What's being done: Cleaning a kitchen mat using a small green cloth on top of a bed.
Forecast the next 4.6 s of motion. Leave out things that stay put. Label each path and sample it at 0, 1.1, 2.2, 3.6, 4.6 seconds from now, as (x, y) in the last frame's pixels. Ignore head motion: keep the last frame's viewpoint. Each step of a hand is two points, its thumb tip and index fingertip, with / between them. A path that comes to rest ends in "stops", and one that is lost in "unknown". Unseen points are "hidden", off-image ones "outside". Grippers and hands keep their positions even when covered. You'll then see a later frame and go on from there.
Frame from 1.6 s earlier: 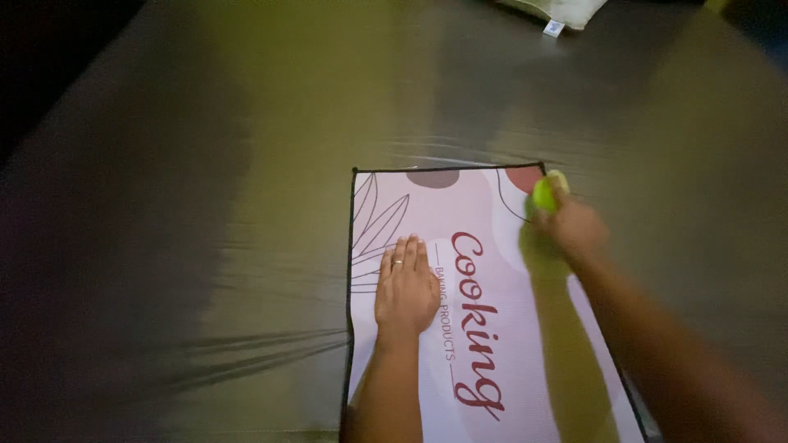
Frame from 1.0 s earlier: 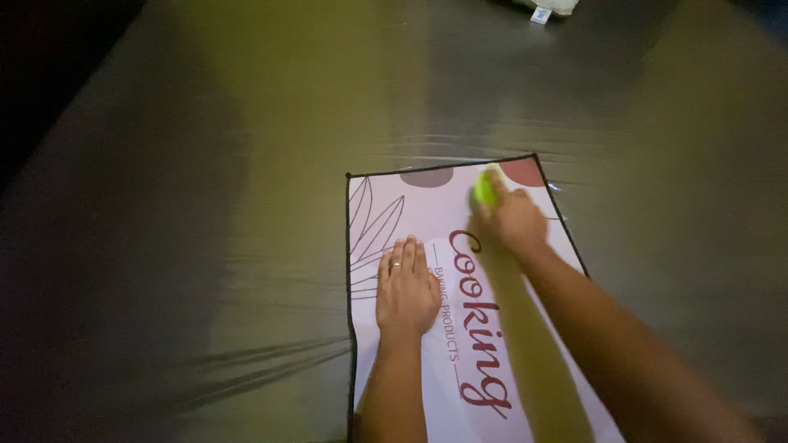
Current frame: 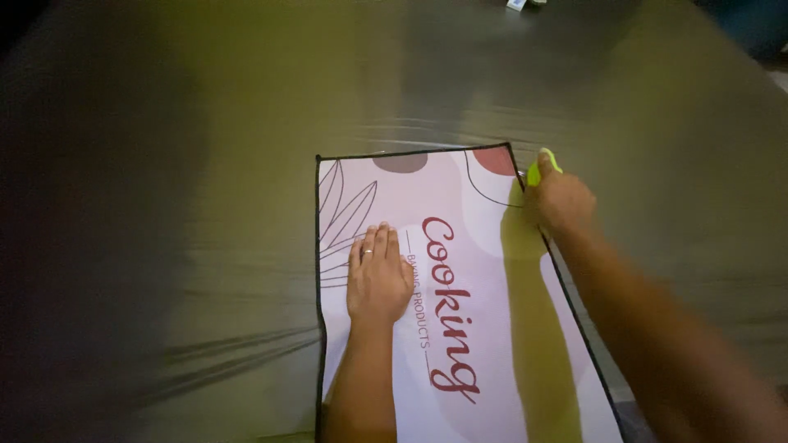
small lime-green scrub brush: (543, 169) (423, 169) (520, 161) (419, 158) (530, 188)
right hand: (530, 182)/(544, 154) (416, 191)/(421, 150) (513, 182)/(524, 145) (416, 181)/(421, 143) (513, 209)/(530, 172)

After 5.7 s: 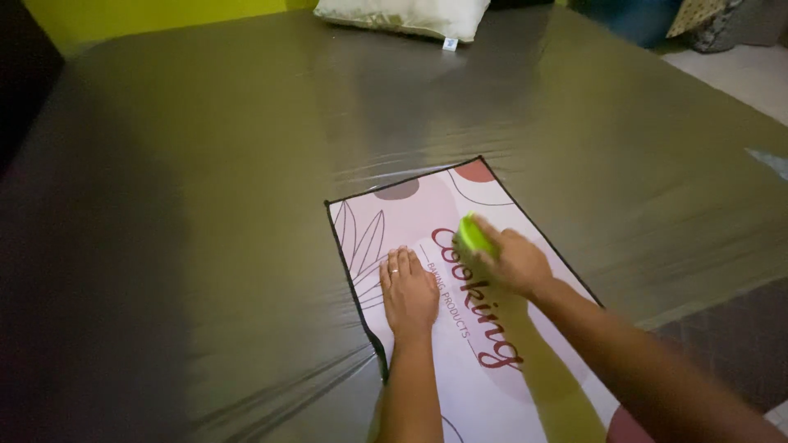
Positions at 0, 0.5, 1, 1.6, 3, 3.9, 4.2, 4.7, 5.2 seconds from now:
small lime-green scrub brush: (474, 236) (497, 228) (535, 231) (485, 249) (466, 241) (519, 236) (477, 263) (545, 244) (506, 264)
left hand: (425, 271)/(407, 249) (429, 275)/(411, 253) (431, 281)/(415, 262) (432, 280)/(417, 262) (422, 291)/(402, 264) (424, 293)/(414, 272) (462, 309)/(437, 279) (458, 319)/(433, 290) (461, 332)/(437, 303)
right hand: (480, 256)/(479, 215) (496, 255)/(499, 217) (527, 254)/(531, 216) (485, 270)/(486, 229) (467, 257)/(464, 220) (516, 258)/(517, 221) (483, 285)/(480, 241) (538, 265)/(538, 226) (506, 284)/(504, 244)

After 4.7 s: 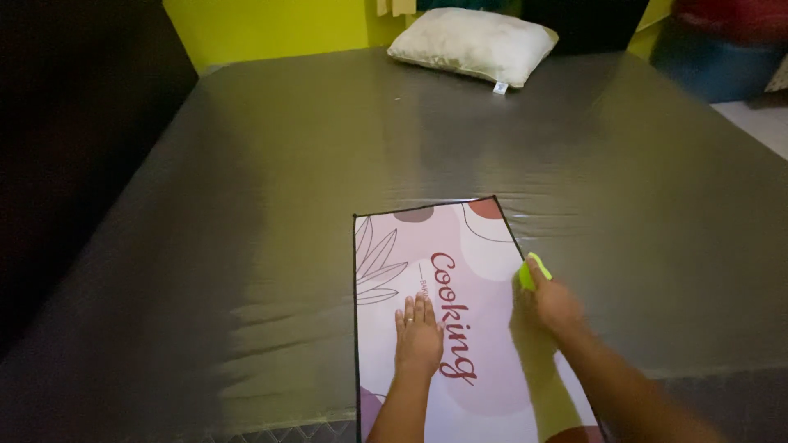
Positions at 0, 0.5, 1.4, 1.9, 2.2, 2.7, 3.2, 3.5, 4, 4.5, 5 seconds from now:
small lime-green scrub brush: (533, 272) (493, 284) (540, 283) (500, 296) (536, 285) (552, 292) (490, 308) (557, 294) (511, 307) (492, 315) (548, 307)
left hand: (441, 324)/(425, 296) (439, 334)/(424, 307) (438, 333)/(422, 305) (439, 334)/(424, 304) (440, 333)/(425, 304) (439, 332)/(425, 303) (441, 332)/(426, 303) (442, 332)/(427, 304) (442, 337)/(434, 319) (454, 356)/(432, 324) (456, 361)/(432, 324)
right hand: (524, 290)/(529, 255) (491, 302)/(494, 266) (531, 301)/(540, 266) (497, 318)/(501, 280) (533, 302)/(535, 272) (542, 315)/(553, 279) (481, 331)/(487, 292) (546, 317)/(555, 279) (505, 332)/(513, 292) (484, 339)/(490, 299) (535, 328)/(547, 294)

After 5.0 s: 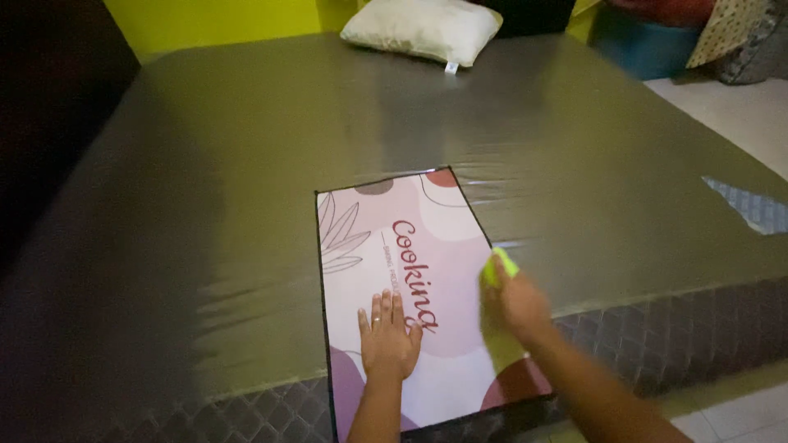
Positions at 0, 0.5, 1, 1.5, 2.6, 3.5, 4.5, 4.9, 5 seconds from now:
small lime-green scrub brush: (499, 267) (507, 273) (455, 292) (467, 282) (513, 273) (475, 283) (472, 287) (446, 262) (443, 273)
left hand: (417, 324)/(393, 293) (420, 320)/(395, 292) (416, 320)/(393, 290) (417, 318)/(392, 290) (411, 308)/(391, 282) stops
right hand: (488, 287)/(498, 255) (500, 293)/(507, 259) (451, 313)/(452, 276) (466, 302)/(467, 266) (507, 293)/(511, 258) (465, 301)/(474, 270) (469, 306)/(473, 270) (441, 282)/(447, 248) (440, 294)/(440, 259)

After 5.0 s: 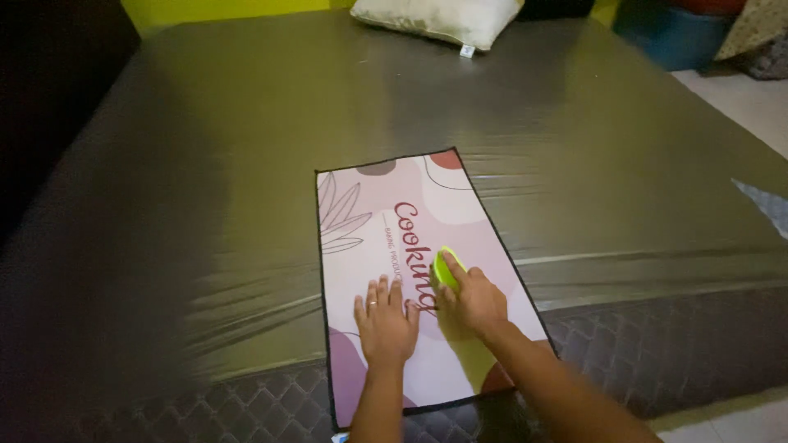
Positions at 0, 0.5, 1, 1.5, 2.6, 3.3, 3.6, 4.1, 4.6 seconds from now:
small lime-green scrub brush: (448, 268) (487, 245) (483, 230) (431, 229) (445, 193) (430, 193) (407, 200) (425, 181) (459, 178)
left hand: (412, 302)/(394, 279) (411, 306)/(396, 283) (390, 268)/(377, 250) (400, 262)/(375, 237) (388, 249)/(372, 228) (387, 250)/(376, 235) (389, 249)/(376, 229) (387, 250)/(373, 237) (381, 237)/(376, 233)
right hand: (443, 290)/(446, 253) (477, 266)/(486, 231) (473, 246)/(481, 214) (428, 249)/(432, 215) (443, 214)/(449, 181) (429, 212)/(435, 179) (403, 219)/(405, 188) (418, 201)/(426, 169) (448, 193)/(461, 167)

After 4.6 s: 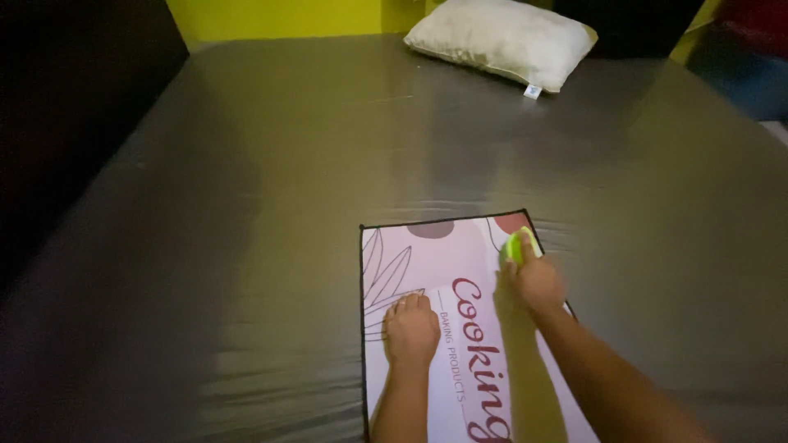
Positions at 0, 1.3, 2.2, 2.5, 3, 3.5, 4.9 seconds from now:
small lime-green scrub brush: (521, 246) (486, 251) (527, 243) (426, 247) (513, 219) (495, 223) (503, 260)
left hand: (429, 311)/(423, 304) (432, 315)/(422, 301) (429, 320)/(418, 303) (430, 323)/(418, 305) (430, 319)/(420, 303) (437, 319)/(414, 290) (433, 316)/(420, 294)
right hand: (507, 263)/(524, 233) (479, 270)/(487, 236) (515, 262)/(526, 228) (421, 268)/(424, 232) (501, 240)/(513, 207) (487, 246)/(496, 210) (498, 283)/(505, 242)

